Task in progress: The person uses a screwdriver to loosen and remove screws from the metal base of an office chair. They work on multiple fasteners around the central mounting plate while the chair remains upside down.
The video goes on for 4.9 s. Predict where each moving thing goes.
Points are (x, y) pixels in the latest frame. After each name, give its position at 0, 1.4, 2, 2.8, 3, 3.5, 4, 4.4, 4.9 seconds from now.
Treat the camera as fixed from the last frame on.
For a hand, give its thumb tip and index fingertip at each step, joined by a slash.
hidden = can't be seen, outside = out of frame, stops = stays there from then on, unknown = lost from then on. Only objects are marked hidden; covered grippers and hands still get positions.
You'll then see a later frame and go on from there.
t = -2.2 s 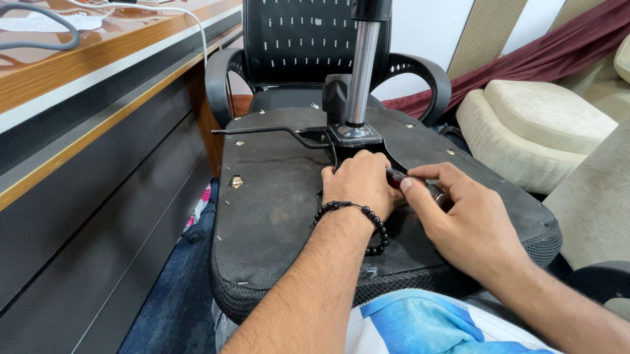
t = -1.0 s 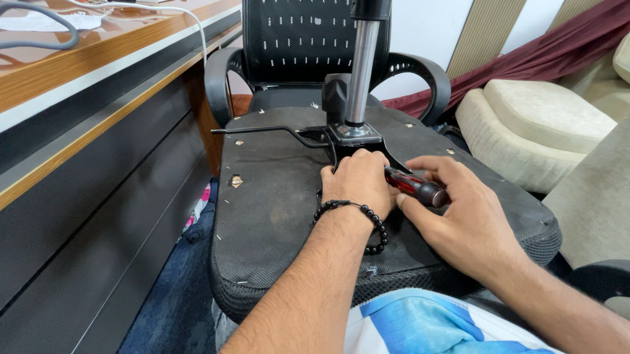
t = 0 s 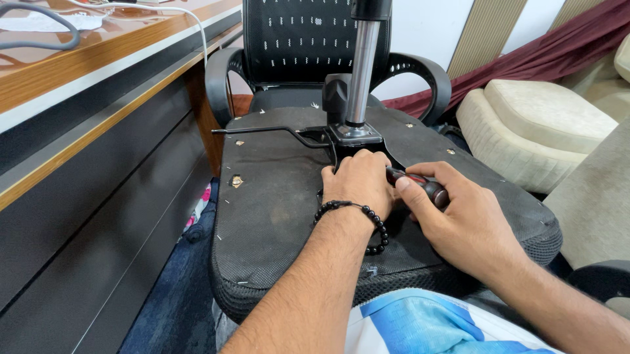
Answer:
red and black screwdriver: (405, 179) (405, 180) (405, 181) (403, 178) (404, 179) (403, 178) (410, 173) (401, 178) (459, 162)
left hand: (402, 185)/(386, 170) (406, 191)/(385, 172) (401, 192)/(386, 170) (403, 188)/(388, 174) (399, 185)/(386, 170) (402, 190)/(388, 179) (414, 187)/(389, 177) (409, 195)/(385, 170) (417, 185)/(369, 153)
right hand: (401, 184)/(413, 175) (401, 189)/(398, 166) (407, 199)/(408, 171) (410, 185)/(425, 178) (400, 183)/(416, 179) (406, 175)/(419, 175) (419, 189)/(426, 161) (410, 177)/(416, 170) (494, 164)/(514, 139)

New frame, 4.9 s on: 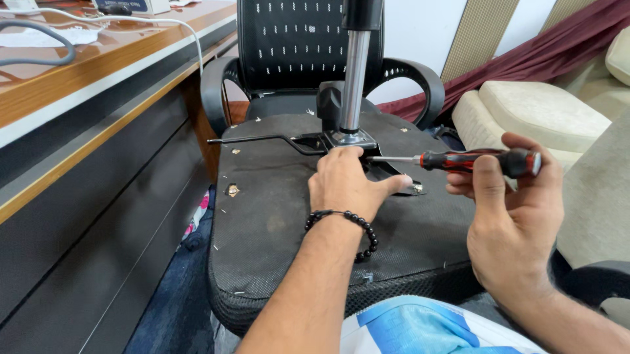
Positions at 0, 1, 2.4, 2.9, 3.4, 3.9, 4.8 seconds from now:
red and black screwdriver: (453, 161) (447, 166) (373, 113) (389, 131) (387, 137) (398, 152) (399, 153)
left hand: (411, 185)/(364, 153) (377, 177)/(365, 184) (362, 167)/(352, 168) (364, 172)/(360, 166) (365, 176)/(361, 173) (368, 180)/(363, 174) (370, 178)/(364, 174)
right hand: (487, 163)/(507, 138) (480, 160)/(499, 132) (356, 138)/(367, 128) (373, 132)/(380, 118) (397, 143)/(404, 116) (411, 122)/(400, 132) (415, 127)/(405, 131)

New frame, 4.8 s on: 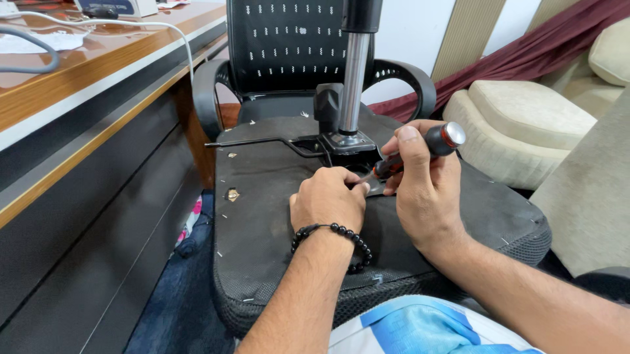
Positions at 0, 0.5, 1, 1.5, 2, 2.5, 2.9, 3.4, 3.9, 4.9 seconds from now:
red and black screwdriver: (396, 161) (394, 161) (394, 164) (378, 146) (382, 141) (390, 149) (385, 150) (386, 157) (381, 164) (395, 152)
right hand: (410, 135)/(401, 139) (395, 138)/(411, 135) (390, 135)/(397, 143) (374, 149)/(393, 141) (407, 134)/(393, 127) (390, 140)/(409, 111) (400, 136)/(404, 113) (379, 153)/(415, 142) (394, 164)/(383, 146) (381, 144)/(395, 142)

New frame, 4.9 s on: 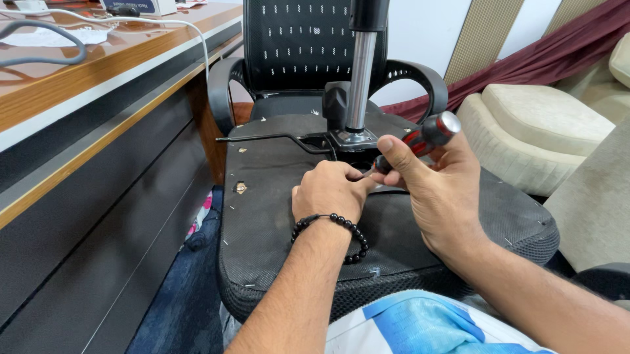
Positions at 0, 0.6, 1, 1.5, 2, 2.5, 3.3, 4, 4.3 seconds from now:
red and black screwdriver: (403, 150) (397, 148) (378, 155) (390, 135) (411, 148) (410, 147) (452, 137) (431, 154) (418, 169)
left hand: (384, 180)/(363, 185) (377, 178)/(360, 179) (366, 181)/(361, 180) (371, 169)/(366, 168) (377, 177)/(364, 181) (377, 178)/(365, 181) (390, 193)/(370, 175) (405, 177)/(403, 168) (402, 182)/(387, 181)
right hand: (388, 143)/(402, 141) (410, 148)/(413, 130) (389, 166)/(385, 144) (406, 134)/(398, 134) (400, 136)/(411, 136) (396, 136)/(424, 131) (446, 126)/(471, 109) (439, 143)/(427, 146) (433, 165)/(425, 143)

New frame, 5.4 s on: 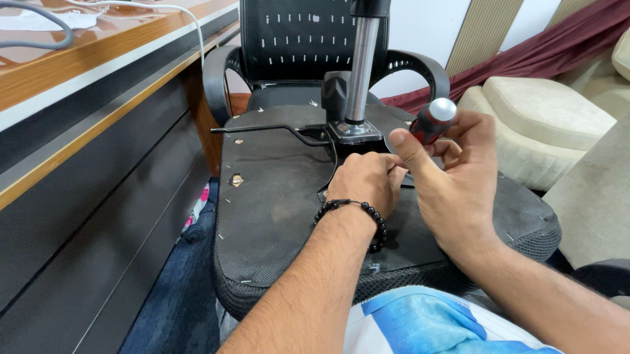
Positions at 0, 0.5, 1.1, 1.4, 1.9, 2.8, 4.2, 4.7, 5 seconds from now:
red and black screwdriver: (420, 134) (420, 129) (417, 125) (418, 127) (426, 127) (422, 125) (420, 121) (412, 123) (413, 123)
left hand: (403, 168)/(406, 165) (395, 173)/(403, 149) (401, 161)/(397, 149) (409, 163)/(399, 159) (398, 168)/(397, 158) (394, 165)/(397, 157) (396, 163)/(398, 156) (394, 160)/(396, 155) (392, 165)/(394, 164)
right hand: (399, 135)/(436, 116) (440, 126)/(436, 103) (433, 119)/(429, 116) (409, 131)/(422, 123) (411, 129)/(415, 129) (409, 134)/(424, 124) (414, 129)/(427, 124) (416, 127)/(423, 118) (406, 130)/(417, 120)

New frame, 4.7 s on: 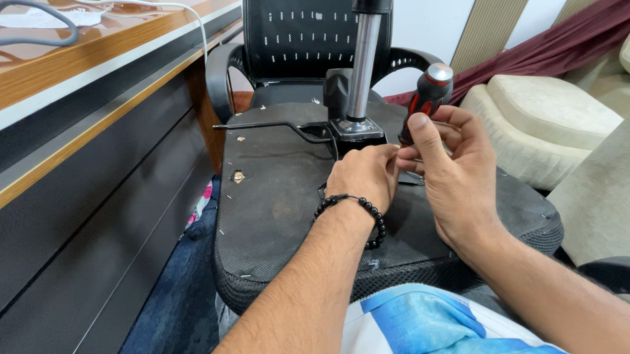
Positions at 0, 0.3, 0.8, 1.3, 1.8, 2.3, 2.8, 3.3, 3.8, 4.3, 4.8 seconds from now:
red and black screwdriver: (415, 118) (417, 118) (421, 117) (417, 119) (413, 121) (410, 121) (420, 120) (421, 124) (417, 130) (431, 122) (435, 127)
left hand: (397, 156)/(399, 150) (394, 161)/(396, 160) (394, 162)/(400, 150) (395, 155)/(400, 149) (400, 154)/(400, 152) (390, 163)/(399, 149) (393, 166)/(404, 145) (400, 164)/(401, 148) (402, 163)/(397, 161) (401, 170)/(409, 144) (408, 160)/(407, 149)
right hand: (419, 122)/(426, 113) (409, 125)/(420, 115) (415, 123)/(422, 113) (432, 117)/(425, 109) (425, 120)/(415, 111) (420, 123)/(414, 117) (440, 116)/(418, 119) (426, 121)/(413, 112) (409, 133)/(420, 119) (453, 117)/(450, 104) (439, 117)/(461, 103)

